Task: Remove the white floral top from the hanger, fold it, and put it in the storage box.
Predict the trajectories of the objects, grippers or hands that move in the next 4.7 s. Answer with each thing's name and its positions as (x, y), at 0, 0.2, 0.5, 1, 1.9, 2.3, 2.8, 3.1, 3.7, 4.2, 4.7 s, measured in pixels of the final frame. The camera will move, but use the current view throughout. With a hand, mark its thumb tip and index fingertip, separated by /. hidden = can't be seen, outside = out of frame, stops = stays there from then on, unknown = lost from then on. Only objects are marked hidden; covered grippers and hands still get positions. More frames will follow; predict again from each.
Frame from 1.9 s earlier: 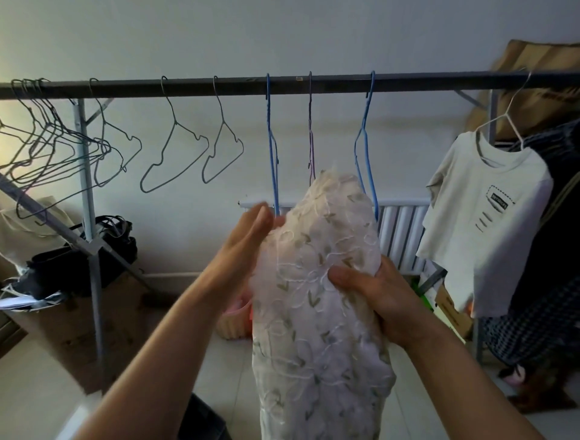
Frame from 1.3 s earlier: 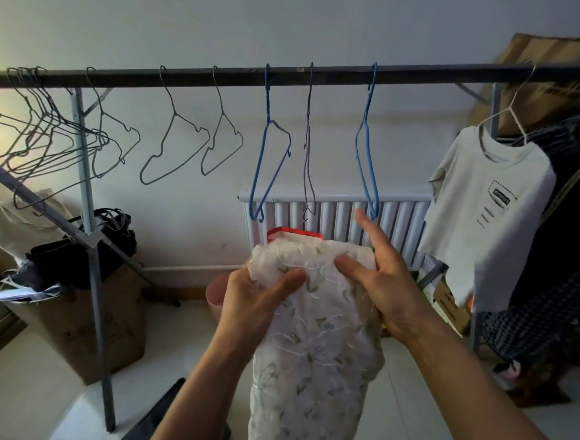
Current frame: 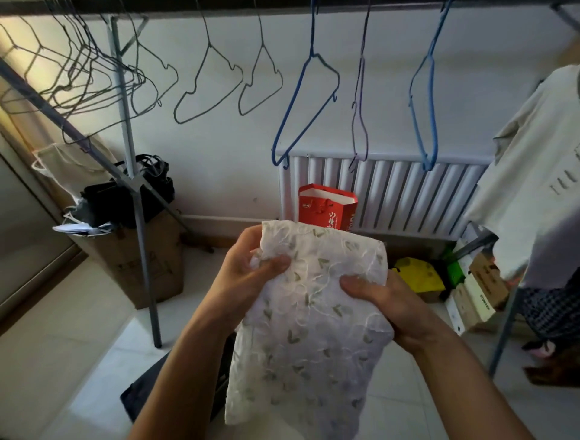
white floral top: (310, 327) (309, 315) (289, 263) (166, 286) (132, 345) (167, 341) (204, 373) (210, 388) (177, 409) (179, 409) (185, 402)
left hand: (288, 256)/(279, 232) (253, 244)/(240, 232) (236, 266)/(249, 278) (59, 261)/(107, 268) (44, 305)/(75, 303) (97, 309)/(118, 316) (159, 348)/(159, 356) (170, 367)/(165, 368) (141, 398)/(138, 389) (150, 399)/(137, 393) (129, 366)/(123, 371)
right hand: (335, 277)/(330, 259) (323, 251)/(325, 243) (270, 234)/(285, 223) (115, 272)/(120, 269) (76, 283)/(66, 313) (125, 299)/(130, 307) (164, 347)/(178, 344) (178, 362)/(185, 355) (161, 374)/(160, 370) (159, 375)/(156, 371) (148, 353)/(150, 348)

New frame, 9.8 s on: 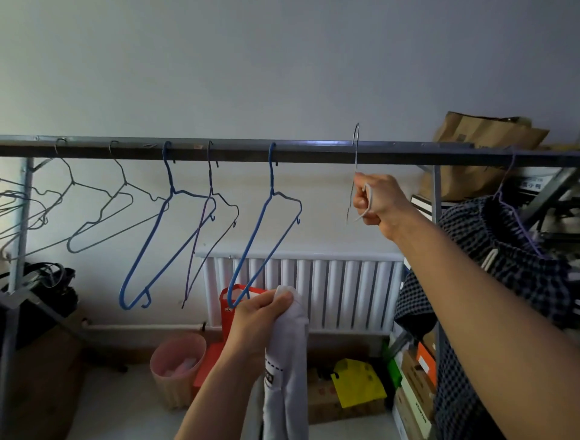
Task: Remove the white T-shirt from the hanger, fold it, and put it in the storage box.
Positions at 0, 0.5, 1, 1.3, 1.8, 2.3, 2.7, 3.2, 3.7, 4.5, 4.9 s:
white T-shirt: (287, 363) (306, 375) (285, 406) (312, 436) outside (359, 430) (302, 406) (303, 431) outside (282, 436) outside
small white hanger: (358, 191) (344, 215) stops
left hand: (288, 294)/(298, 302) (286, 290)/(297, 286) (272, 317)/(286, 303) (264, 368)/(262, 376) (277, 386)/(299, 351) (260, 363)/(262, 367) (230, 341)/(231, 347) (255, 320)/(254, 348) (274, 334)/(278, 347) (255, 345)/(262, 343) (294, 361)/(290, 335)
right hand: (358, 187)/(365, 191) (384, 201)/(382, 221) (282, 297)/(287, 303) (266, 325)/(267, 333) (330, 328)/(329, 336) (395, 314)/(398, 331) (385, 333)/(382, 340) (319, 320)/(324, 347) (282, 323)/(279, 338) (295, 344)/(296, 350) (283, 337)/(283, 342)

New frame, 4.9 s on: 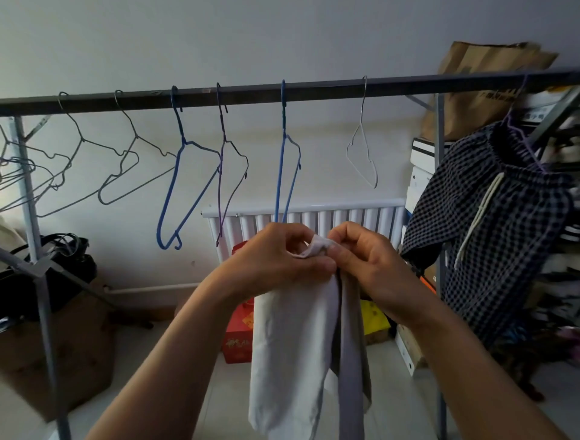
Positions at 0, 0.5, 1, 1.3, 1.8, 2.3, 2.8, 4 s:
white T-shirt: (306, 345) (290, 330) (298, 297) (305, 298) (286, 309) (325, 299) (310, 330) (314, 318)
left hand: (334, 266)/(326, 250) (327, 234)/(308, 245) (305, 210)/(293, 232) (323, 183)/(320, 218) (317, 171)/(295, 201) (314, 278)/(307, 252) (297, 270)/(293, 244) (288, 290)/(288, 303)
right hand: (325, 246)/(324, 252) (322, 276)/(327, 278) (346, 233)/(340, 249) (319, 224)/(311, 226) (295, 260)/(296, 252) (329, 237)/(322, 236) (330, 268)/(325, 240) (325, 263)/(308, 268)

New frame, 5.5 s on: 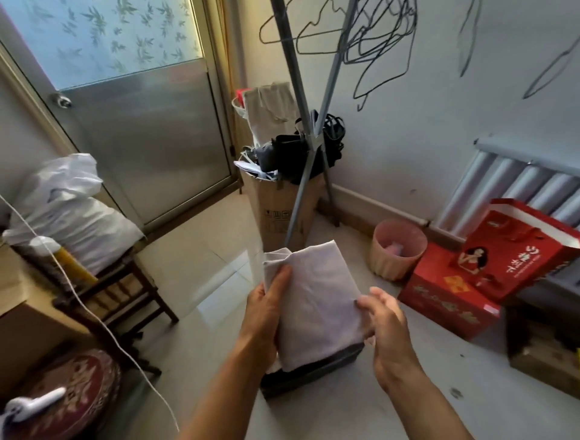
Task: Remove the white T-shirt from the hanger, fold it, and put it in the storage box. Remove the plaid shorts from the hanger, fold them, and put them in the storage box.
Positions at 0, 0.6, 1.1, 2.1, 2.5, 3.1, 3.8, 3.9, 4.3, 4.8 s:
white T-shirt: (317, 304) (298, 300) (307, 331) (273, 331) (272, 329) (277, 329) (277, 329) (277, 329) hidden hidden
left hand: (290, 265)/(297, 268) (281, 280)/(288, 288) (297, 336)/(287, 332) (263, 340)/(264, 331) (263, 337)/(262, 330) (273, 297)/(275, 294) (429, 308)/(437, 303) (497, 322)/(510, 318) outside unknown
right hand: (349, 289)/(346, 286) (302, 288)/(297, 294) (314, 330)/(308, 327) (285, 330)/(287, 327) (288, 327)/(291, 327) (298, 298)/(294, 300) (539, 361)/(528, 357) outside outside unknown

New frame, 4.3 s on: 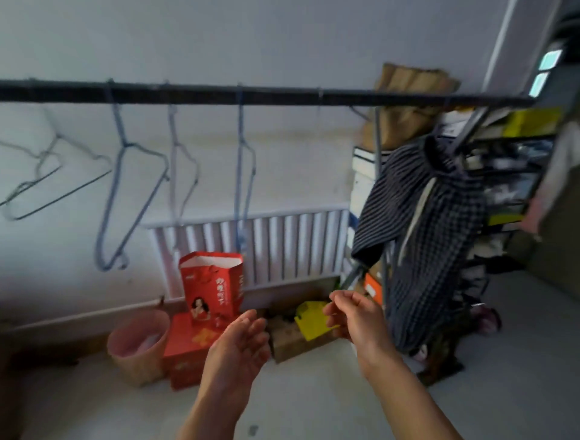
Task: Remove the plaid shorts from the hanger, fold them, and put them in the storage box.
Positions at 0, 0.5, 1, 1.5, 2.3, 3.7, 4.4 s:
dark plaid shorts: (426, 231) (426, 231) (403, 239) (398, 242) (385, 289) (307, 317) (275, 336)
small purple hanger: hidden (457, 146) (441, 147) (449, 135) (457, 197) (385, 153) (385, 153)
left hand: (250, 322)/(259, 315) (401, 219)/(405, 219) (422, 187)/(428, 188) (466, 176)/(461, 154) (452, 248)/(427, 241) (314, 225)/(325, 229) (235, 294)/(215, 270)
right hand: (334, 298)/(328, 301) (447, 183)/(441, 191) (446, 172)/(448, 180) (440, 155)/(439, 158) (445, 178)/(463, 177) (315, 229)/(313, 219) (296, 229)/(292, 228)

